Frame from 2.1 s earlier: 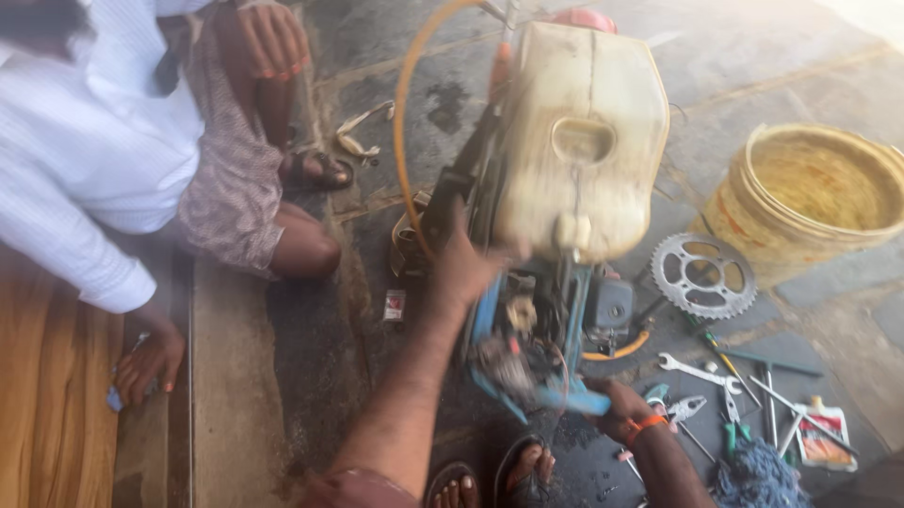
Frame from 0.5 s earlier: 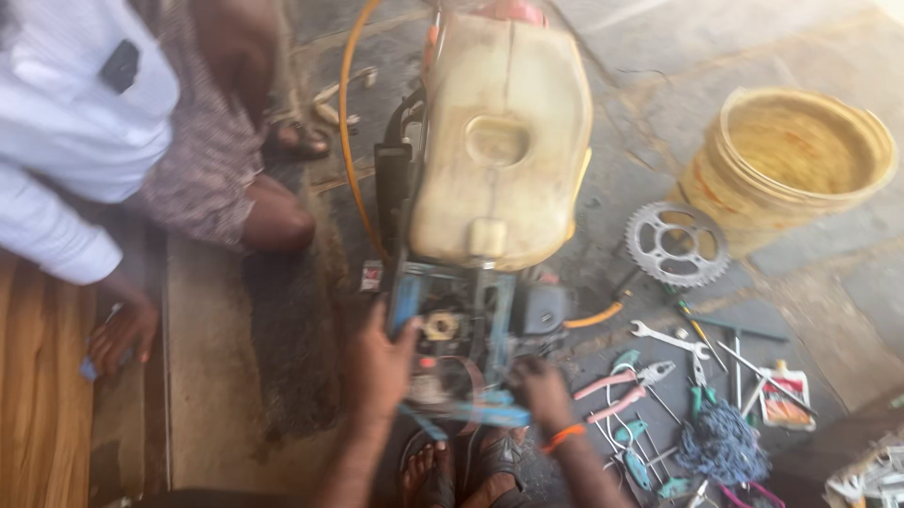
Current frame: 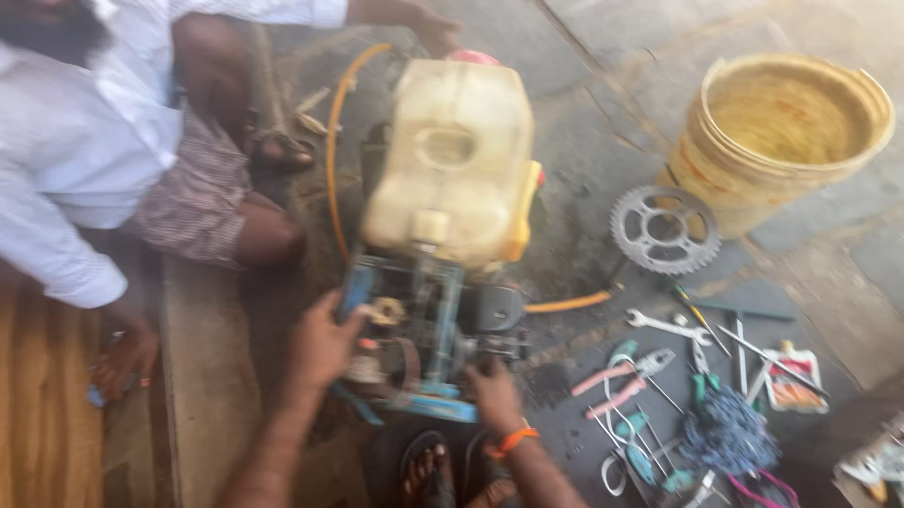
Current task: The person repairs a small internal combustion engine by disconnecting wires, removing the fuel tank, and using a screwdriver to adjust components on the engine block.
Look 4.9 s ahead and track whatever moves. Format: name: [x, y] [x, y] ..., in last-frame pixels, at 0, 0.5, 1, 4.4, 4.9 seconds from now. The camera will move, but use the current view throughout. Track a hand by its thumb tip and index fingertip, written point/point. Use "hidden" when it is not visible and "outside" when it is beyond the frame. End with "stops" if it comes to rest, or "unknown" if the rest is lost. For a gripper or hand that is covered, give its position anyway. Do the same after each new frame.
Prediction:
engine-powered sprayer with cream tank and blue frame: [438, 237] [415, 245] [398, 224] stops
blue stringy rag: [727, 432] [727, 432] [704, 347] [763, 462] hidden
left hand: [366, 309]/[348, 294] [318, 305]/[308, 279] [313, 290]/[278, 273] unknown
right hand: [466, 366]/[469, 363] [503, 409]/[511, 390] [715, 366]/[727, 342] [782, 477]/[769, 451] [676, 295]/[683, 290]

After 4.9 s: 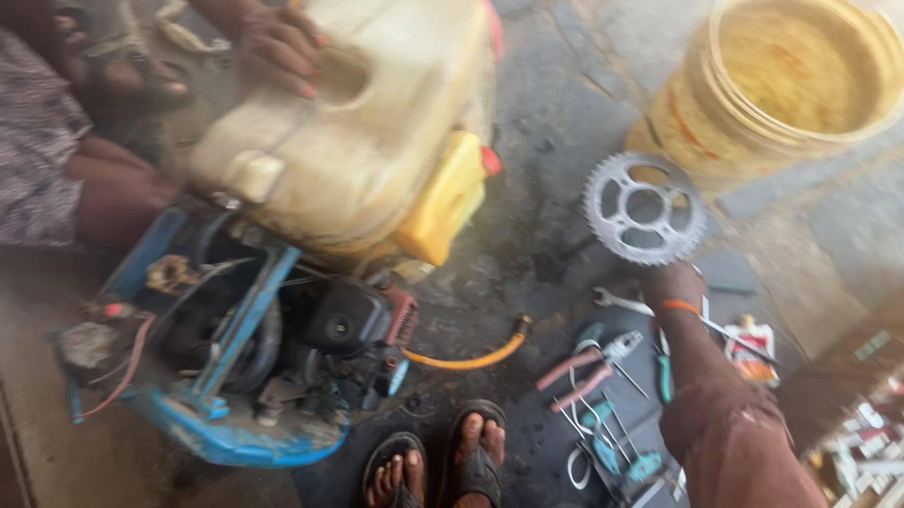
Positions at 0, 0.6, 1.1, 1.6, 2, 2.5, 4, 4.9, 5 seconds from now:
yellow and green screwdriver: hidden hidden outside outside outside outside [325, 336] [298, 345] [289, 334]
left hand: [203, 453]/[147, 419] outside outside outside outside outside [281, 309]/[274, 255] [274, 314]/[275, 264] [274, 314]/[269, 257]
right hand: [642, 272]/[650, 266] [635, 318]/[654, 290] outside outside outside [479, 503]/[462, 497] [358, 348]/[366, 311] [340, 350]/[343, 315] [359, 352]/[345, 316]

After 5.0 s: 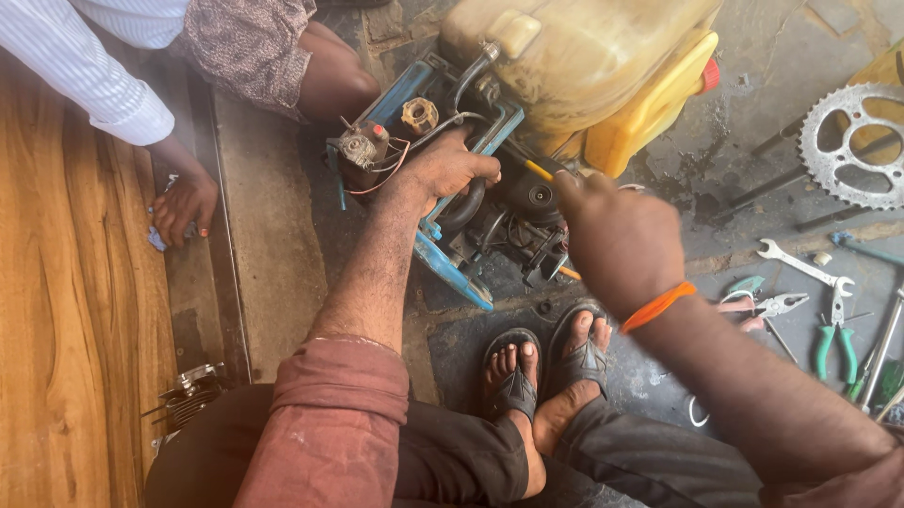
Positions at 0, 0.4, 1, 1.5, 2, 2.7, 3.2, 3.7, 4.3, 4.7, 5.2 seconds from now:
engine-powered sprayer with cream tank and blue frame: [523, 93] [519, 90] [522, 83] [515, 93] [518, 94] [525, 96] [525, 97] [525, 102] [525, 105] stops
yellow and green screwdriver: [541, 172] [538, 180] [547, 166] [539, 188] [538, 181] [547, 190] [544, 187] [546, 198] stops
left hand: [492, 179]/[483, 137] [488, 180]/[488, 146] [493, 176]/[490, 144] [487, 184]/[482, 144] [490, 185]/[480, 143] [499, 183]/[484, 142] [500, 181]/[485, 149] [502, 181]/[481, 148] [503, 185]/[486, 153] stops
right hand: [574, 216]/[565, 183] [554, 200]/[552, 203] [573, 204]/[583, 186] [557, 215]/[560, 204] [558, 213]/[573, 187] [568, 217]/[570, 204] [562, 223]/[575, 194] [566, 226]/[568, 212] [563, 216]/[555, 216] [564, 210]/[554, 215] [562, 226]/[559, 218]

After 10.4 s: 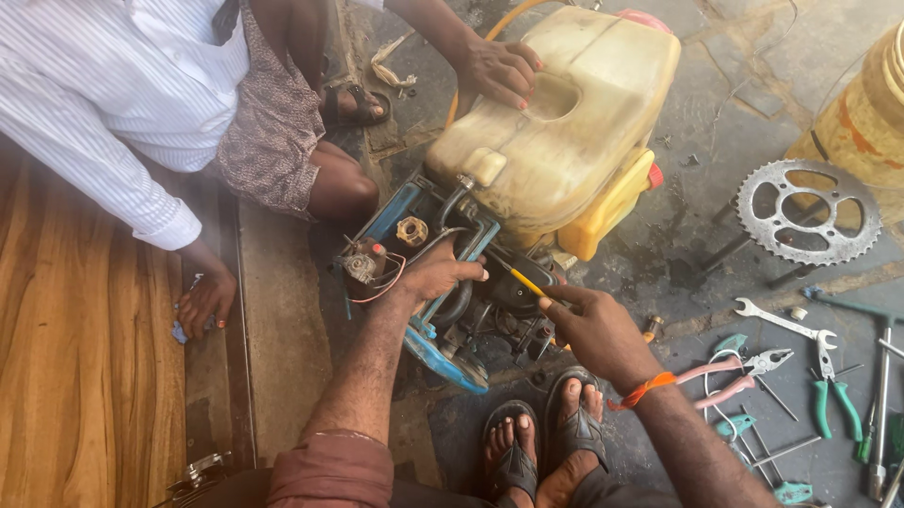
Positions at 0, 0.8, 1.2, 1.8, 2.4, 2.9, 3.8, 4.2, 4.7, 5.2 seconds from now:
engine-powered sprayer with cream tank and blue frame: [501, 202] [445, 214] [434, 219] [422, 221] [423, 214] [447, 216] [515, 220] [506, 215] [492, 236] [439, 252]
yellow and green screwdriver: [528, 284] [516, 277] [526, 283] [523, 286] [512, 273] [574, 299] [634, 411] stops
pink-handled pliers: [734, 374] [734, 374] [734, 374] [734, 374] [734, 374] [734, 374] [734, 374] [735, 375] [731, 375] [679, 356]
left hand: [483, 278]/[482, 248] [483, 282]/[478, 254] [484, 285]/[471, 267] [480, 283]/[475, 256] [481, 281]/[474, 261] [485, 257]/[480, 245] [473, 251]/[480, 263] [475, 247]/[485, 266] [477, 258]/[478, 286] [481, 304]/[464, 286]
right hand: [542, 304]/[544, 293] [547, 312]/[552, 283] [553, 308]/[560, 288] [551, 309]/[546, 286] [539, 287]/[535, 289] [600, 331]/[613, 310] [699, 399]/[723, 403] [699, 365]/[778, 395] [721, 353]/[739, 365] [688, 363]/[676, 337]

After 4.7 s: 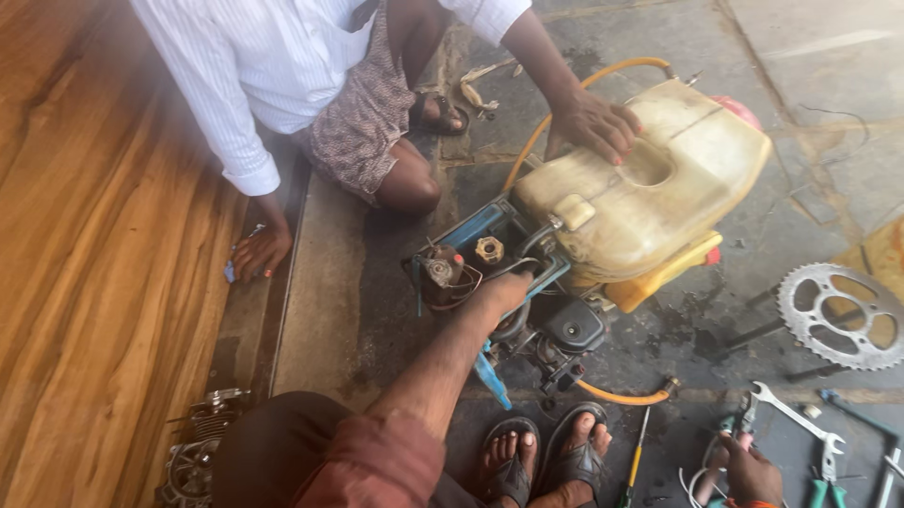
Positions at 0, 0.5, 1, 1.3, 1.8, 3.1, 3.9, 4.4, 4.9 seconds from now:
engine-powered sprayer with cream tank and blue frame: [582, 243] [569, 234] [539, 219] [532, 212] [527, 216] [539, 218] [584, 244] stops
pink-handled pliers: [732, 444] [692, 403] [570, 315] [561, 280] [538, 267] [559, 293] [764, 463] [741, 449] [741, 449]
left hand: [530, 269]/[521, 295] [533, 307]/[520, 288] [538, 305]/[513, 275] [538, 298]/[518, 273] [526, 302]/[518, 289] [550, 305]/[526, 288] [560, 321]/[533, 292] [538, 387]/[518, 353] unknown
right hand: [725, 423]/[737, 441] [700, 418]/[691, 393] [613, 378]/[605, 350] [616, 336]/[607, 306] [593, 322]/[569, 290] [606, 361]/[592, 347] [712, 435]/[706, 430] [750, 443]/[719, 418] [644, 504]/[659, 503]

